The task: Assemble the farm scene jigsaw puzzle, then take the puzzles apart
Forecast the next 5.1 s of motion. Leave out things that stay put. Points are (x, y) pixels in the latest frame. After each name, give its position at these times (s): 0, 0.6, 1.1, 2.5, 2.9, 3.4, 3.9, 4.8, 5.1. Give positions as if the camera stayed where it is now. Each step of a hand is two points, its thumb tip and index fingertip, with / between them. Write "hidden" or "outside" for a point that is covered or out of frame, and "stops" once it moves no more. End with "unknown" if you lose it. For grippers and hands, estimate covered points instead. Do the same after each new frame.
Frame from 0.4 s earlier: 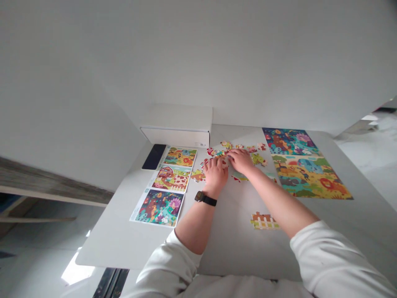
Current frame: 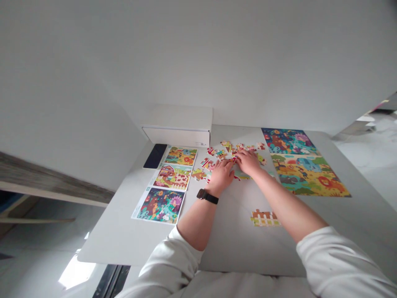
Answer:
left hand: (232, 172)/(236, 164) (228, 166)/(226, 160) (230, 171)/(228, 159) (256, 188)/(258, 184) (256, 185)/(257, 183) (206, 180)/(210, 177) (219, 184)/(221, 175) (200, 178)/(200, 167) (198, 177)/(198, 169)
right hand: (237, 159)/(234, 155) (229, 152)/(226, 149) (209, 155)/(212, 149) (243, 159)/(238, 158) (283, 179)/(277, 176) (291, 184)/(284, 182) (289, 184)/(283, 182) (294, 185)/(287, 182) (295, 185)/(289, 182)

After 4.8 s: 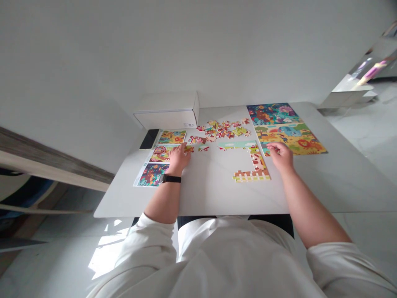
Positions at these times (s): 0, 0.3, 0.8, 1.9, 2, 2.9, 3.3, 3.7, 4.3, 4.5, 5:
pink pig puzzle piece with green edge: (238, 123) (238, 123) (238, 123) (238, 123) (238, 123) (246, 123) (244, 152) (232, 164) (229, 168) stops
left hand: (189, 153)/(188, 144) (186, 151)/(186, 146) (191, 153)/(191, 149) (202, 149)/(204, 148) (202, 149)/(204, 148) (200, 149)/(203, 147) (202, 150)/(204, 147) (229, 162)/(226, 157) (229, 167)/(225, 164) (227, 166)/(225, 164) (227, 172)/(232, 166)
right hand: (271, 147)/(266, 146) (271, 148)/(267, 146) (269, 148)/(266, 147) (254, 128)/(251, 126) (249, 124)/(246, 123) (245, 124)/(247, 122) (244, 151)/(247, 149) (235, 162)/(236, 160) (234, 165)/(233, 162) stops

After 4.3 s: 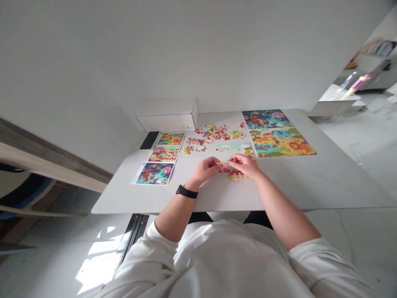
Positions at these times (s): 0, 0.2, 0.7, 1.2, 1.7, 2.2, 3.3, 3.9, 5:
pink pig puzzle piece with green edge: (224, 167) (224, 168) (225, 167) (214, 169) (217, 175) (214, 176) stops
left hand: (223, 165)/(220, 164) (222, 164)/(220, 164) (222, 170)/(226, 164) (213, 174)/(217, 169) (216, 180)/(220, 176) (212, 180)/(217, 177) (204, 154)/(206, 157) (205, 159)/(208, 152) (205, 159)/(206, 152)
right hand: (228, 163)/(228, 162) (228, 165)/(227, 163) (229, 163)/(227, 162) (234, 156)/(232, 155) (233, 156)/(231, 157) (234, 157)/(231, 158) (228, 144)/(224, 142) (213, 140)/(204, 137) (235, 134)/(229, 133)

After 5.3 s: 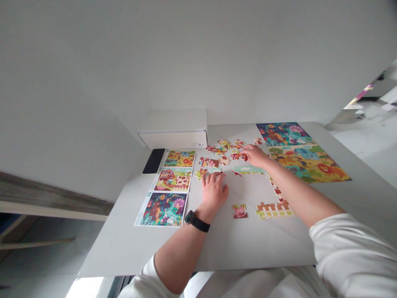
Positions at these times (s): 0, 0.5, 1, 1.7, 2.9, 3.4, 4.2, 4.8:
left hand: (224, 185)/(225, 176) (224, 186)/(225, 176) (224, 184)/(227, 175) (225, 184)/(228, 175) (224, 183)/(228, 177) (224, 184)/(229, 178) (230, 187)/(236, 183) (230, 188)/(237, 185)
right hand: (248, 156)/(238, 154) (259, 156)/(249, 152) (263, 156)/(251, 150) (272, 157)/(265, 153) (239, 145)/(231, 142) (226, 146)/(217, 146) (226, 157)/(217, 155) (213, 165)/(212, 161)

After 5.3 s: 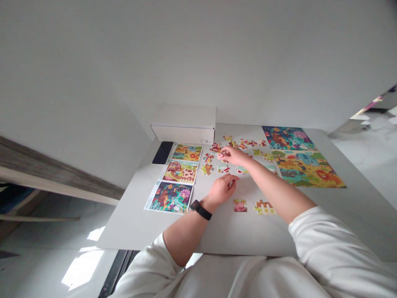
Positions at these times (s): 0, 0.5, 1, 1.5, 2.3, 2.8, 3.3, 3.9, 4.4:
brown and pink pig corner puzzle piece: (223, 155) (264, 177) (251, 189) (248, 192) (231, 206) (230, 207) (228, 206) stops
left hand: (234, 183)/(239, 181) (235, 184)/(238, 179) (250, 198)/(248, 186) (244, 198)/(252, 188) (227, 209)/(234, 206) (229, 209)/(234, 205) (231, 208)/(235, 206) (232, 208)/(236, 207) (242, 187)/(242, 187)
right hand: (222, 158)/(221, 155) (260, 177)/(265, 178) (251, 190)/(250, 188) (247, 190)/(246, 185) (243, 198)/(238, 198) (239, 203)/(238, 201) (238, 204)/(237, 201) (239, 204)/(235, 202) (247, 188)/(244, 189)

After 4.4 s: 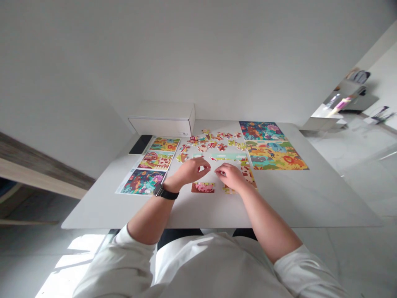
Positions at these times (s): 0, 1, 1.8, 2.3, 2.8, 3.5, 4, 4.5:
left hand: (208, 170)/(210, 171) (206, 172)/(209, 172) (205, 170)/(208, 169) (173, 161)/(172, 155) (177, 166)/(185, 159) (184, 162)/(187, 157) (186, 162)/(190, 156) (183, 158)/(189, 155)
right hand: (217, 173)/(214, 174) (217, 177)/(214, 177) (218, 177)/(215, 177) (221, 166)/(218, 167) (204, 152)/(201, 150) (204, 147)/(200, 145) (218, 146)/(215, 144) (222, 148)/(220, 147)

